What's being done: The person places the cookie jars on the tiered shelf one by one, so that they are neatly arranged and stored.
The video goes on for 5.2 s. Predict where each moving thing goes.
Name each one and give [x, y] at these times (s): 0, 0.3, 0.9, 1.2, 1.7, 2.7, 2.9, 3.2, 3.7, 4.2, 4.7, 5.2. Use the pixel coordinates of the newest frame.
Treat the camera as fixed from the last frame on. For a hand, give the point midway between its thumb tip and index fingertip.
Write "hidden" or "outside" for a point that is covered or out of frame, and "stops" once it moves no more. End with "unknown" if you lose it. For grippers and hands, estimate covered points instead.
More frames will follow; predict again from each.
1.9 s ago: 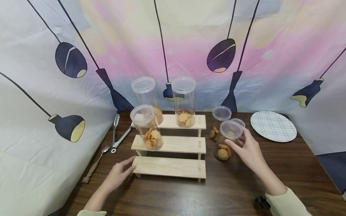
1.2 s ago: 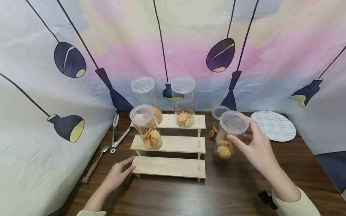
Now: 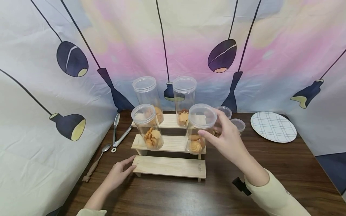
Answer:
tall clear jar of swirl cookies: [199, 129] [193, 128] [187, 129] stops
right hand: [199, 121] [192, 119] [184, 120] [182, 120] [182, 120] [213, 114] [217, 113] [220, 112] [220, 113] [219, 113] [220, 113] [221, 117]

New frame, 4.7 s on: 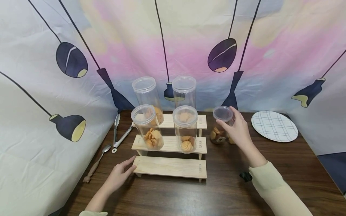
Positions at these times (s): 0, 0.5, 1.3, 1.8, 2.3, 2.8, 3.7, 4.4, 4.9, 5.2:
medium clear jar of mixed cookies: [220, 125] [221, 128] [224, 138] [219, 147] [209, 156] [194, 161] [163, 159] [149, 156] stops
right hand: [220, 113] [221, 117] [224, 127] [218, 137] [207, 146] [192, 152] [158, 150] [143, 146] [140, 145] [139, 147]

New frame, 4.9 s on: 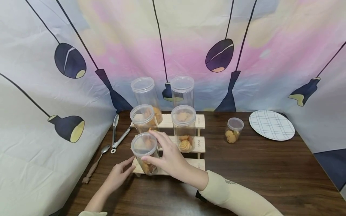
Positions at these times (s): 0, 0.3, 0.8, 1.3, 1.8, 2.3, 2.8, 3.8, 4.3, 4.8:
right hand: [140, 145] [138, 147] [137, 146] [139, 147] [144, 157] [163, 164] [198, 143] [233, 124] stops

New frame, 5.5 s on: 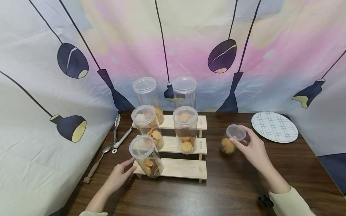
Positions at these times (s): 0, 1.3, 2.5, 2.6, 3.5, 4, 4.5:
small clear cookie jar: [232, 139] [209, 162] [188, 165] [188, 165] [186, 164] stops
right hand: [231, 133] [206, 156] [182, 162] [182, 162] [179, 161] [180, 159] [187, 156]

